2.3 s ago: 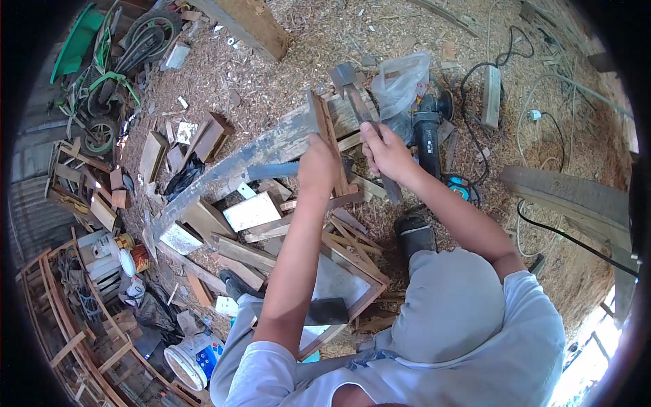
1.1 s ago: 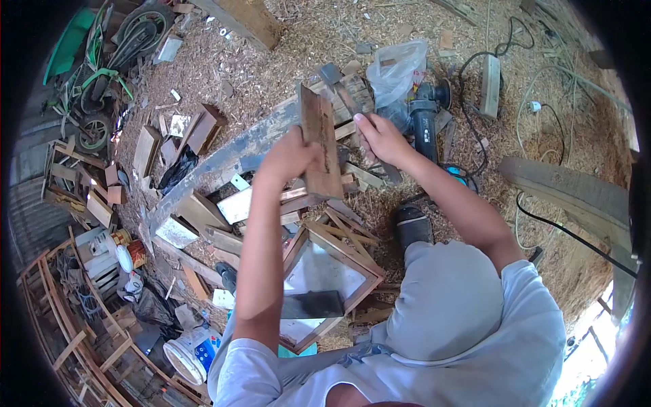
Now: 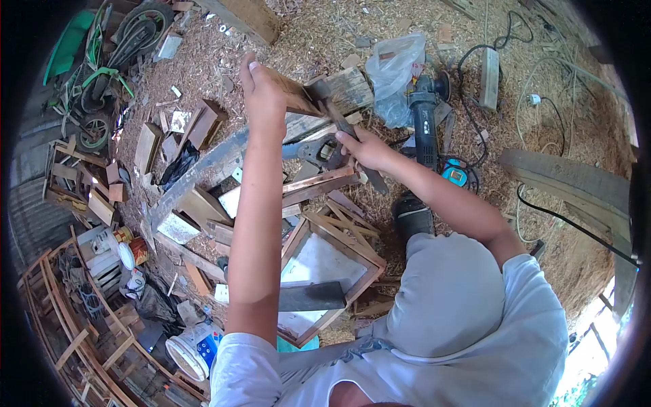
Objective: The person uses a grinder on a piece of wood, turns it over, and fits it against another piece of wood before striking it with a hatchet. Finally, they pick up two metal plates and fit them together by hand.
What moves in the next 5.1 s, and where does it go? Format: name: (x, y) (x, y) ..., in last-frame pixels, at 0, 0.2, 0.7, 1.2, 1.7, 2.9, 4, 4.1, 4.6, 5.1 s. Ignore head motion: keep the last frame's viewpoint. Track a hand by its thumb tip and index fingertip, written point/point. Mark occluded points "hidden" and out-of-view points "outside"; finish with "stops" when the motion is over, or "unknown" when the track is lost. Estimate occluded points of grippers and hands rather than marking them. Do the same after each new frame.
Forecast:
hatchet with wooden handle: (342, 124) (344, 108) (339, 116) (342, 115) (344, 120) (357, 123) (336, 28) (343, 58) (333, 21) (331, 78)
wide board with brown and grey faces: (289, 94) (289, 96) (287, 99) (289, 98) (289, 99) (270, 109) (268, 108) (268, 106) (270, 110) (266, 115)
left hand: (254, 62)/(253, 55) (249, 67)/(258, 59) (248, 68)/(255, 63) (249, 65)/(256, 59) (251, 67)/(257, 63) (226, 97)/(237, 86) (223, 96)/(235, 87) (224, 98)/(235, 88) (222, 102)/(231, 93) (219, 109)/(226, 99)
right hand: (335, 132)/(340, 142) (342, 115)/(344, 120) (339, 119)/(345, 119) (345, 117)/(351, 128) (344, 125)/(348, 138) (350, 141)/(359, 149) (316, 45)/(320, 48) (325, 65)/(331, 65) (305, 29)/(313, 33) (312, 83)/(317, 81)

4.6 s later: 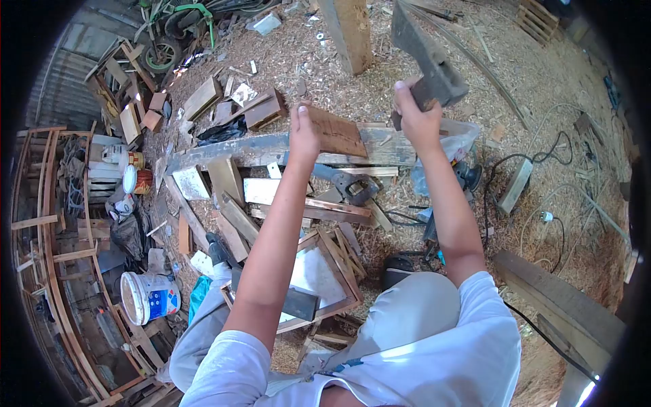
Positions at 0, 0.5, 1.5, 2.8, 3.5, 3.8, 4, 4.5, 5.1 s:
hatchet with wooden handle: (419, 92) (393, 132) (402, 103) (360, 170) (377, 150) (373, 152) (378, 141) (379, 131) (389, 114)
left hand: (301, 105)/(310, 101) (296, 109)/(303, 104) (315, 95)/(323, 93) (314, 109)/(326, 110) (301, 99)/(315, 106) (304, 97)/(320, 106) (310, 93)/(326, 108) (312, 90)/(325, 105) (321, 130)/(318, 144)
right hand: (396, 88)/(400, 93) (377, 129)/(381, 129) (381, 104)/(379, 105) (367, 175)/(364, 181) (378, 136)/(373, 159) (371, 142)/(374, 160) (377, 131)/(372, 154) (381, 121)/(378, 148) (373, 107)/(387, 112)

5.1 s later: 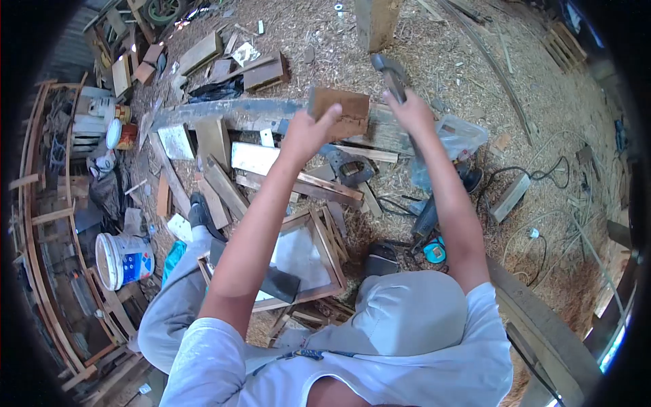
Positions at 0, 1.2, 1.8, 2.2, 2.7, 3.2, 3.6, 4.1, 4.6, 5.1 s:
wide board with brown and grey faces: (340, 113) (215, 271) (272, 249) (304, 260) (296, 262) (297, 258) (298, 252) (297, 254) (290, 261) (289, 259)
narrow dark grey board: (271, 282) (248, 276) (260, 254) (261, 272) (268, 271) (266, 275) (263, 276) stops
left hand: (331, 104)/(323, 117) (229, 276)/(228, 268) (245, 257)/(243, 248) (241, 267)/(239, 252) (248, 266)/(245, 251) (247, 272)/(242, 256) (243, 274)/(239, 256) stops
right hand: (388, 90)/(399, 97) (248, 306)/(250, 262) (300, 264)/(301, 247) (333, 285)/(347, 261) (304, 278)/(329, 244) (302, 272)/(336, 260) (301, 268)/(332, 253) (302, 271)/(330, 258) (299, 278)/(319, 253) (300, 277)/(322, 251)

